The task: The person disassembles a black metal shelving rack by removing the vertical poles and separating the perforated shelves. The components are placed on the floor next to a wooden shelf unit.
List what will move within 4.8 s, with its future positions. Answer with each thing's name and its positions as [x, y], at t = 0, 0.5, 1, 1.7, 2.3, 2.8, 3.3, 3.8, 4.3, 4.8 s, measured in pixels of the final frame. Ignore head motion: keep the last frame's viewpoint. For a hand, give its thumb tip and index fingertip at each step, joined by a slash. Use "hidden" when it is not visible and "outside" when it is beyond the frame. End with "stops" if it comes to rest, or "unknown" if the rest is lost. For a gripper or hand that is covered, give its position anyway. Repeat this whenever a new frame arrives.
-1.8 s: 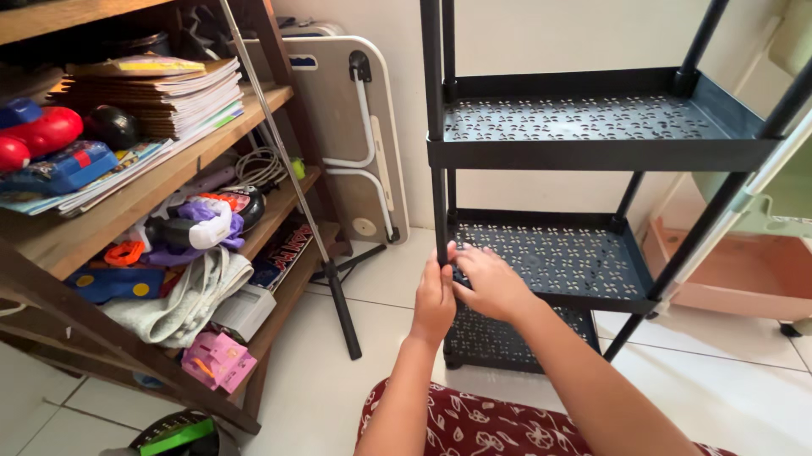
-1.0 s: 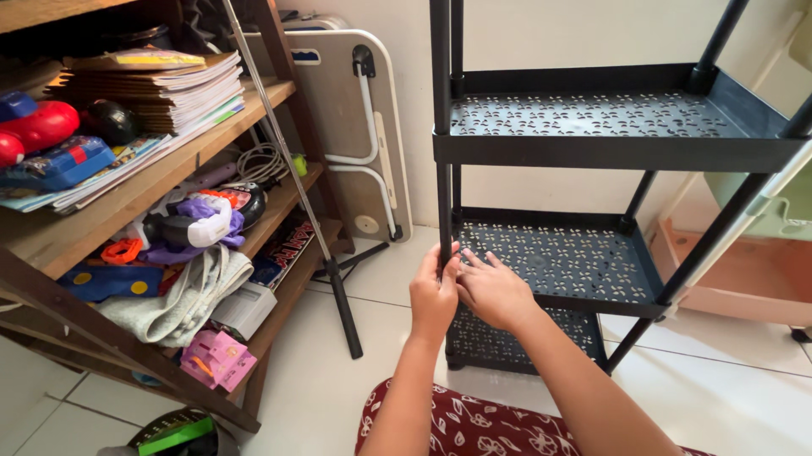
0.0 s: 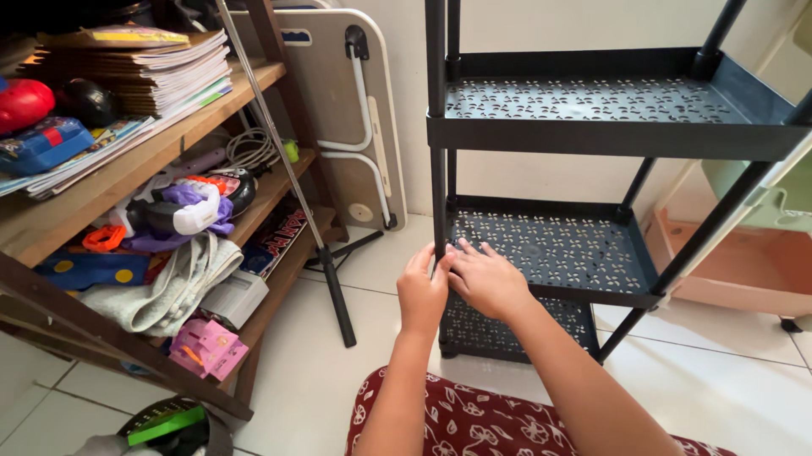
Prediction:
black rack section with long poles and stickered shelf: [599, 109] [596, 112] [595, 111] [600, 109] [597, 105] [597, 106] [561, 111] [546, 103] stops
black two-shelf wheeled rack base: [542, 275] [542, 275] [539, 272] [541, 272] [543, 272] [542, 273] [518, 277] [518, 273] [507, 271] [507, 271]
left hand: [449, 253]/[438, 243] [442, 266]/[442, 262] [442, 265]/[440, 259] [444, 264]/[439, 250] [445, 263]/[436, 243] [444, 262]/[437, 252] [425, 246]/[422, 240] [447, 250]/[430, 230] [629, 283]/[636, 264] [637, 279]/[631, 272]
right hand: [449, 277]/[449, 254] [441, 257]/[430, 247] [438, 255]/[432, 250] [441, 255]/[440, 243] [440, 254]/[441, 248] [439, 255]/[436, 248] [609, 280]/[656, 273] [619, 280]/[605, 267] [616, 285]/[606, 276] [603, 285]/[606, 271]

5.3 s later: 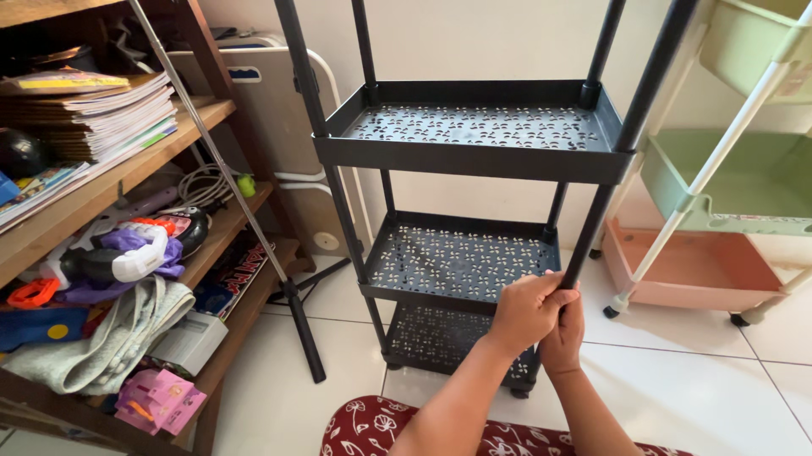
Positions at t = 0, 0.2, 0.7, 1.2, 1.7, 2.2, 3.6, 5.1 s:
black rack section with long poles and stickered shelf: [477, 129] [479, 130] [479, 129] [477, 128] [480, 121] [485, 125] [456, 108] [468, 119]
black two-shelf wheeled rack base: [458, 291] [460, 291] [460, 289] [458, 290] [460, 289] [458, 295] [446, 273] [452, 269]
left hand: [574, 292]/[576, 279] [577, 291]/[569, 282] [576, 303]/[562, 277] [573, 300]/[564, 269] [579, 297]/[565, 273] [574, 311]/[567, 295] [413, 268]/[386, 261] [477, 303]/[474, 292]
right hand: [550, 298]/[554, 277] [549, 299]/[558, 283] [555, 300]/[562, 268] [565, 301]/[557, 273] [555, 302]/[564, 272] [565, 324]/[564, 290] [489, 289]/[482, 279] [470, 313]/[466, 299]

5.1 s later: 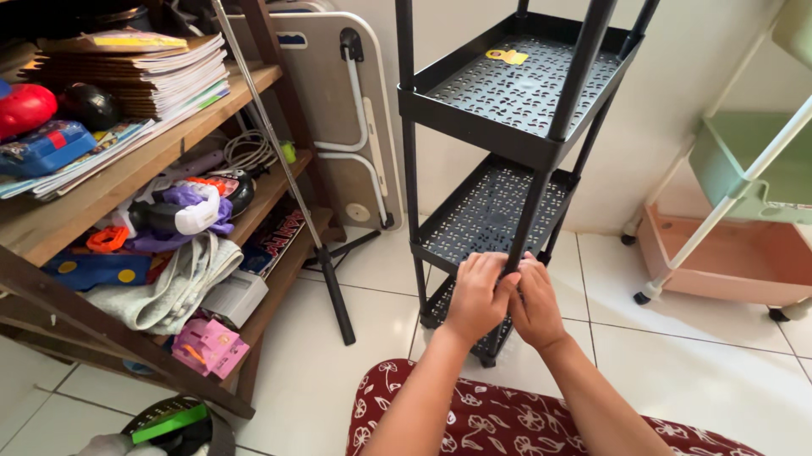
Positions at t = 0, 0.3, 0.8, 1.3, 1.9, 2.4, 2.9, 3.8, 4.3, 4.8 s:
black rack section with long poles and stickered shelf: [520, 86] [520, 87] [520, 73] [524, 77] [527, 74] [538, 77] [547, 93] stops
black two-shelf wheeled rack base: [492, 241] [492, 241] [489, 237] [491, 236] [500, 246] [499, 252] [497, 264] stops
left hand: [516, 274]/[514, 263] [518, 273]/[515, 262] [518, 257]/[517, 246] [516, 258]/[511, 260] [442, 240]/[451, 247] [413, 232]/[425, 244] [405, 229]/[417, 245] [557, 258]/[554, 236] [623, 276]/[607, 242] [624, 277]/[623, 255]
right hand: [507, 284]/[504, 271] [507, 281]/[502, 270] [506, 267]/[501, 262] [498, 276]/[500, 270] [564, 260]/[584, 239] [606, 228]/[602, 218] [609, 255]/[610, 243] [583, 266]/[598, 259] [598, 267]/[603, 246] [594, 269]/[604, 247]

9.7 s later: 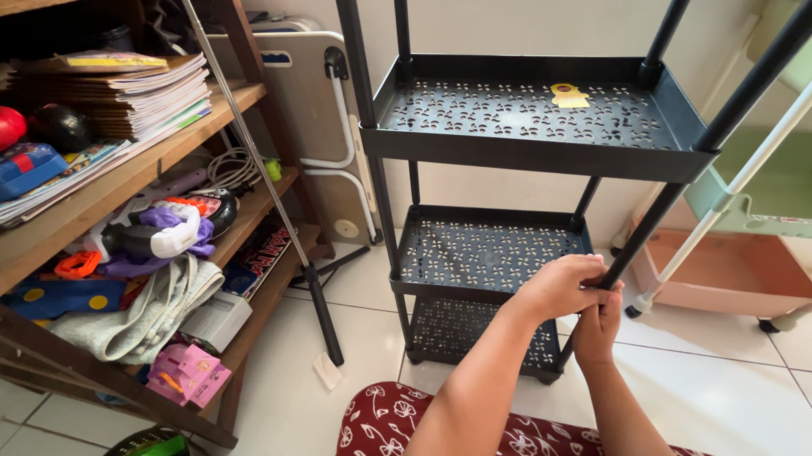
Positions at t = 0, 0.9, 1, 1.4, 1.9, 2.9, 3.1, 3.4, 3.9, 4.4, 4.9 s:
left hand: [611, 299]/[614, 281] [611, 298]/[613, 280] [611, 300]/[613, 282] [615, 296]/[605, 281] [607, 291]/[600, 279] [609, 295]/[605, 285] [614, 294]/[607, 283] [626, 280]/[612, 281] [649, 251]/[622, 288] [656, 280]/[617, 297] [634, 265]/[617, 293]
right hand: [591, 289]/[592, 278] [591, 289]/[590, 279] [591, 289]/[590, 276] [588, 287]/[594, 265] [587, 284]/[594, 262] [578, 295]/[596, 268] [583, 291]/[596, 266] [575, 290]/[596, 262] [577, 298]/[583, 273] [564, 302]/[576, 281] [557, 308]/[573, 275]

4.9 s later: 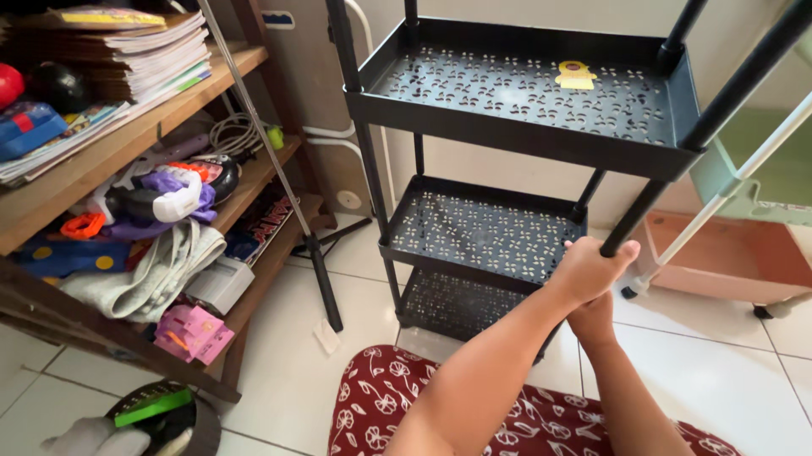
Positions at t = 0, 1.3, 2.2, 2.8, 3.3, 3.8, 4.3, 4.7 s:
black rack section with long poles and stickered shelf: [527, 94] [509, 93] [517, 91] [501, 62] [509, 84] [496, 97] [473, 117] [531, 72]
black two-shelf wheeled rack base: [472, 260] [467, 263] [469, 263] [461, 264] [485, 278] stops
left hand: [635, 246]/[614, 274] [627, 230]/[610, 263] [630, 242]/[611, 266] [638, 211]/[602, 244] [650, 233]/[631, 250] [500, 236]/[488, 228] [375, 231]/[368, 218] [387, 200]/[382, 180]
right hand: [554, 285]/[573, 254] [540, 274]/[552, 254] [537, 277]/[553, 258] [537, 291]/[557, 260] [635, 265]/[625, 228] [604, 243]/[586, 246] [596, 249]/[582, 257] [659, 222]/[634, 231]

